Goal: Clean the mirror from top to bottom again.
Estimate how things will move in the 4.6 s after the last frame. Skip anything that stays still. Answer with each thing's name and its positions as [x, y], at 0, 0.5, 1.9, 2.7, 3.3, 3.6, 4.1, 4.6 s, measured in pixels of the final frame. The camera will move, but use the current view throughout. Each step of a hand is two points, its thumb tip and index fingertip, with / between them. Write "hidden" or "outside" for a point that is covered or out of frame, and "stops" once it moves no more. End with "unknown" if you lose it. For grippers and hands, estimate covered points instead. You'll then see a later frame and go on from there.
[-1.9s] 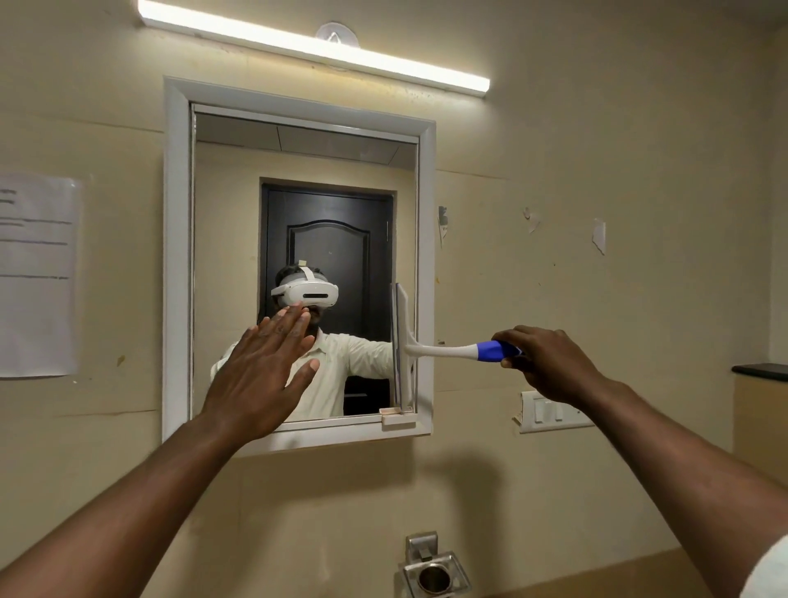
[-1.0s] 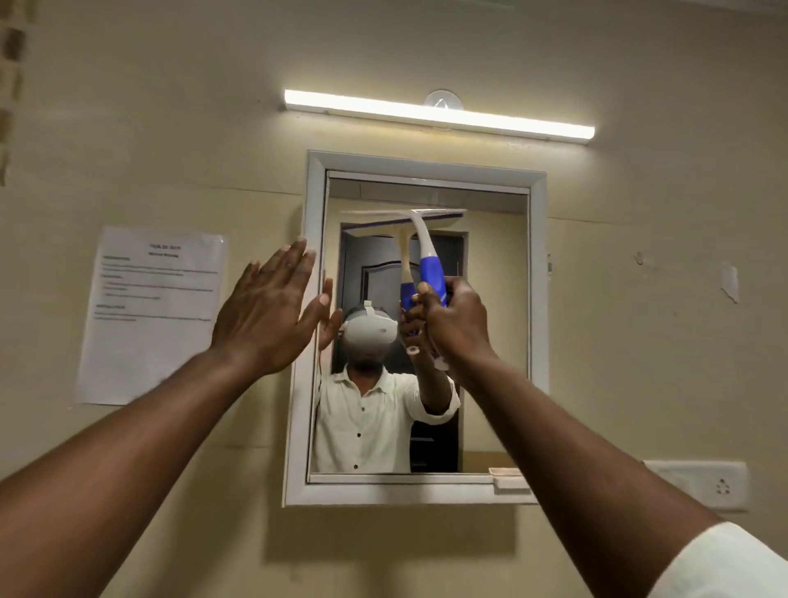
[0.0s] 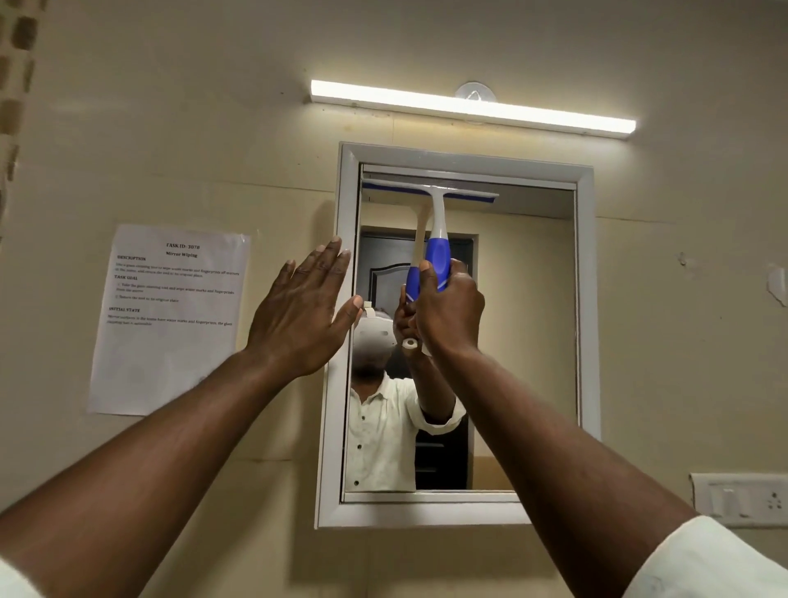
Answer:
white squeegee with blue handle: [438, 234] [440, 300] [437, 593] [532, 284] [535, 234] [535, 232] [546, 281] [547, 359]
left hand: [357, 294]/[345, 241] [357, 337]/[343, 283] [344, 585]/[329, 509] [413, 356]/[396, 301] [435, 331]/[416, 274] [441, 333]/[426, 274] [454, 364]/[440, 304] [464, 416]/[448, 355]
right hand: [424, 260]/[438, 259] [427, 329]/[440, 324] outside [522, 310]/[523, 313] [529, 258]/[535, 257] [526, 256]/[533, 255] [538, 308]/[544, 306] [540, 390]/[545, 388]

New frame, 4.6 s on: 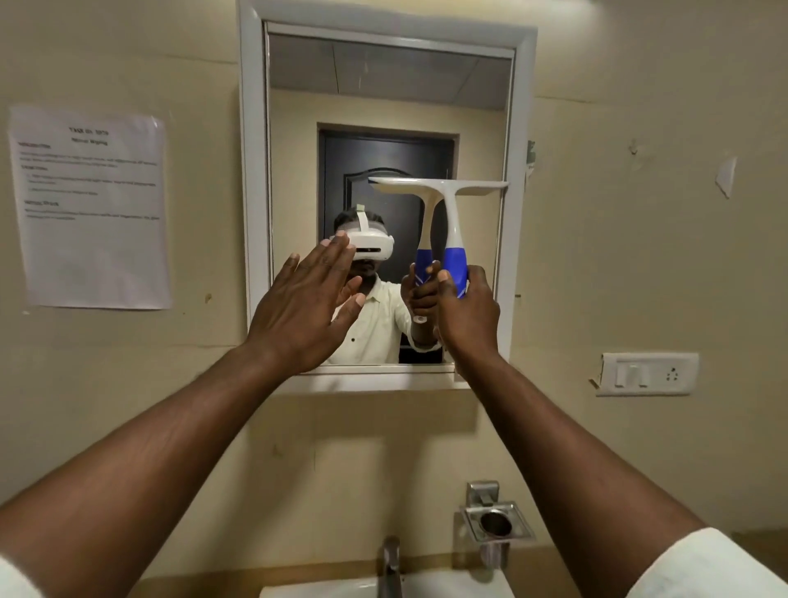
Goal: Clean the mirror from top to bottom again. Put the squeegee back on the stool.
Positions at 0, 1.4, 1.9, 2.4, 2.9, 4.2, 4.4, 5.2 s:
white squeegee with blue handle: [454, 242] [445, 430] [448, 420] [430, 374] [366, 309] [34, 514] [19, 561] outside
left hand: [360, 291]/[351, 236] [336, 435]/[326, 382] [332, 430]/[321, 374] [303, 393]/[290, 334] [225, 371]/[206, 304] outside outside outside
right hand: [444, 270]/[452, 270] [431, 464]/[438, 473] [441, 451]/[445, 461] [421, 405]/[426, 411] [354, 339]/[362, 349] [23, 563]/[42, 570] outside outside

